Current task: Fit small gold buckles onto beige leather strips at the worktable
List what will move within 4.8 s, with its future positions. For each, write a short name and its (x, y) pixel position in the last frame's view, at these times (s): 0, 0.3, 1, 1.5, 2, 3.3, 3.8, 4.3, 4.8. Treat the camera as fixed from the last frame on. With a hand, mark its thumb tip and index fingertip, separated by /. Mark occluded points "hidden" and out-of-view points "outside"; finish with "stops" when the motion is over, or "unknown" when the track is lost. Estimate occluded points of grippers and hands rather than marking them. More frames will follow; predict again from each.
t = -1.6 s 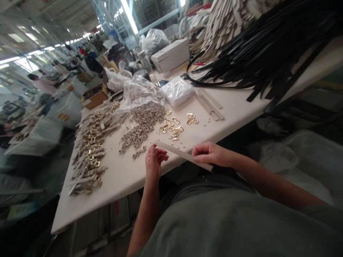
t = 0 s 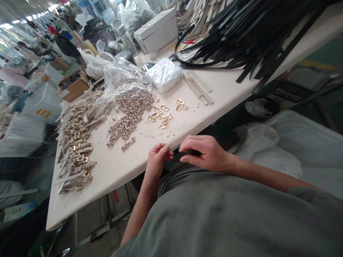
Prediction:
beige leather strip: (180, 141) (174, 146) (174, 146) (176, 149) (171, 150) (175, 150) (176, 146) (174, 144) (181, 137)
left hand: (169, 145)/(170, 149) (165, 144)/(170, 151) (170, 148)/(171, 145) (176, 149)/(176, 151) (166, 151)/(166, 150) (165, 146)/(168, 153) (165, 144)/(168, 150) (167, 141)/(172, 144) (154, 126)/(155, 126)
right hand: (179, 155)/(181, 152) (175, 148)/(175, 144) (177, 146)/(180, 148) (177, 148)/(180, 151) (176, 149)/(179, 151) (172, 156)/(182, 155) (173, 151)/(170, 145) (175, 144)/(175, 146) (181, 136)/(185, 141)

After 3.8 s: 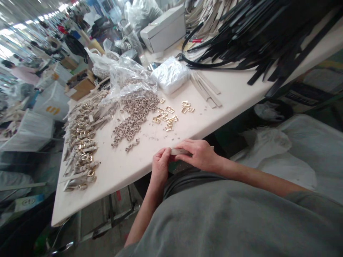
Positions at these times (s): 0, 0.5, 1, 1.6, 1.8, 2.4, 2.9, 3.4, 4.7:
beige leather strip: (181, 151) (179, 149) (187, 141) (189, 137) (187, 137) (170, 136) (171, 142) (174, 151) (178, 145)
small beige keeper loop: hidden hidden hidden hidden (136, 133) (160, 139) (163, 142) (168, 153) (176, 146)
left hand: (170, 149)/(173, 154) (172, 146)/(177, 148) (160, 129)/(160, 129) (139, 141)/(140, 139) (138, 135)/(137, 133) (157, 139)/(157, 142) (161, 142)/(160, 140) (167, 152)/(166, 151) (175, 145)/(172, 148)
right hand: (178, 156)/(176, 150) (181, 149)/(181, 151) (187, 140)/(191, 146) (188, 138)/(191, 142) (186, 137)/(189, 141) (169, 137)/(172, 141) (172, 143)/(176, 146) (176, 151)/(178, 155) (178, 146)/(183, 150)

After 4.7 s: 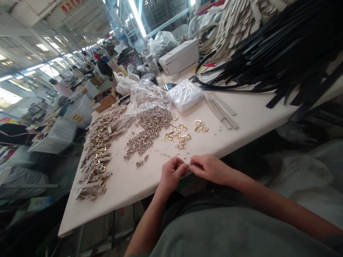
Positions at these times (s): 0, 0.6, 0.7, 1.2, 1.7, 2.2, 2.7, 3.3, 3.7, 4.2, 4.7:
beige leather strip: (190, 166) (191, 150) (191, 150) (191, 151) (193, 163) (193, 167) (184, 158) (182, 156) (181, 155) (180, 155) (179, 161)
small gold buckle: hidden (170, 137) (170, 137) (169, 139) (173, 147) (177, 151) (182, 157) (182, 156) (182, 154) (179, 155) (182, 163)
left hand: (187, 165)/(184, 168) (169, 138)/(168, 135) (168, 137)/(169, 136) (169, 138)/(165, 139) (173, 143)/(171, 144) (175, 153)/(173, 146) (182, 158)/(178, 157) (184, 160)/(180, 156) (180, 159)/(177, 156) (175, 155)/(173, 155) (185, 163)/(181, 164)
right hand: (190, 167)/(195, 171) (194, 151)/(195, 155) (194, 151)/(195, 156) (194, 151)/(195, 155) (182, 154)/(186, 161) (183, 155)/(185, 162) (183, 158)/(185, 163) (180, 160)/(187, 164) (179, 157)/(186, 162) (184, 160)/(188, 165) (183, 164)/(189, 170)

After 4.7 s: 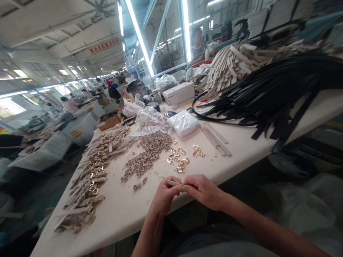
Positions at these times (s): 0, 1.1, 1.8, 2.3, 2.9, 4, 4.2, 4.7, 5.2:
beige leather strip: (178, 185) (181, 188) (179, 185) (177, 169) (167, 177) (171, 166) (173, 164) (172, 165) (166, 168)
small gold buckle: (181, 187) (182, 186) (176, 188) (179, 182) (177, 190) (181, 176) (182, 174) (182, 176) (178, 179)
small beige keeper loop: hidden hidden hidden hidden (175, 184) (178, 171) (179, 169) (178, 171) (173, 175)
small beige keeper loop: hidden hidden hidden hidden hidden hidden hidden (149, 160) (168, 178)
left hand: (183, 187)/(179, 188) (176, 189)/(180, 193) (177, 191)/(176, 190) (181, 184)/(180, 185) (175, 192)/(174, 181) (163, 180)/(166, 180) (150, 170)/(150, 171) (150, 162)/(152, 159) (169, 180)/(165, 175)
right hand: (182, 188)/(188, 195) (183, 188)/(188, 194) (176, 181)/(180, 184) (178, 185)/(173, 183) (176, 189)/(177, 196) (178, 176)/(181, 184) (179, 174)/(181, 180) (179, 176)/(184, 184) (174, 180)/(179, 188)

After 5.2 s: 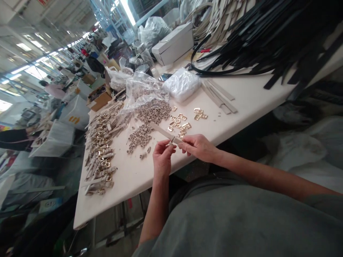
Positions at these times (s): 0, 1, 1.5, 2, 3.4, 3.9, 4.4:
beige leather strip: (168, 136) (180, 147) (183, 150) (175, 143) (172, 141) (176, 140) (165, 137)
small beige keeper loop: (171, 144) (177, 147) (181, 152) (178, 147) (176, 145) (179, 143) (176, 144)
left hand: (173, 146)/(168, 142) (176, 150)/(174, 144) (181, 153)/(181, 149) (178, 147)/(176, 146) (179, 146)/(176, 147) (179, 145)/(179, 144) (177, 146)/(176, 148)
right hand: (177, 145)/(183, 152) (181, 151)/(188, 157) (184, 152)/(193, 157) (179, 148)/(181, 147) (183, 145)/(174, 136) (181, 145)/(176, 132) (180, 147)/(177, 145)

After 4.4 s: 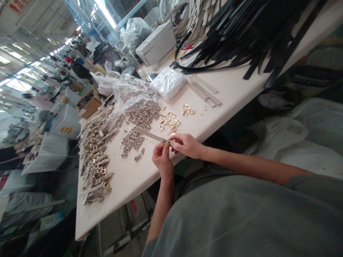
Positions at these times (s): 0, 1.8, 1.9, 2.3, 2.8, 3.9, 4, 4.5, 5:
beige leather strip: (155, 136) (154, 142) (157, 143) (157, 140) (109, 147) hidden hidden hidden hidden
beige leather strip: hidden hidden hidden hidden hidden (198, 86) (199, 85) (201, 104) (187, 132)
left hand: (168, 143)/(167, 146) (166, 144)/(167, 142) (168, 144)/(170, 141) (166, 142)/(169, 139) (113, 143)/(114, 144) (144, 155)/(142, 153) (149, 155)/(147, 152) (172, 148)/(168, 142) (175, 140)/(170, 131)
right hand: (171, 144)/(168, 143) (170, 144)/(172, 148) (172, 144)/(173, 148) (169, 145)/(171, 147) (181, 134)/(180, 133) (201, 96)/(203, 95) (202, 97)/(203, 96) (191, 112)/(193, 115) (193, 129)/(200, 138)

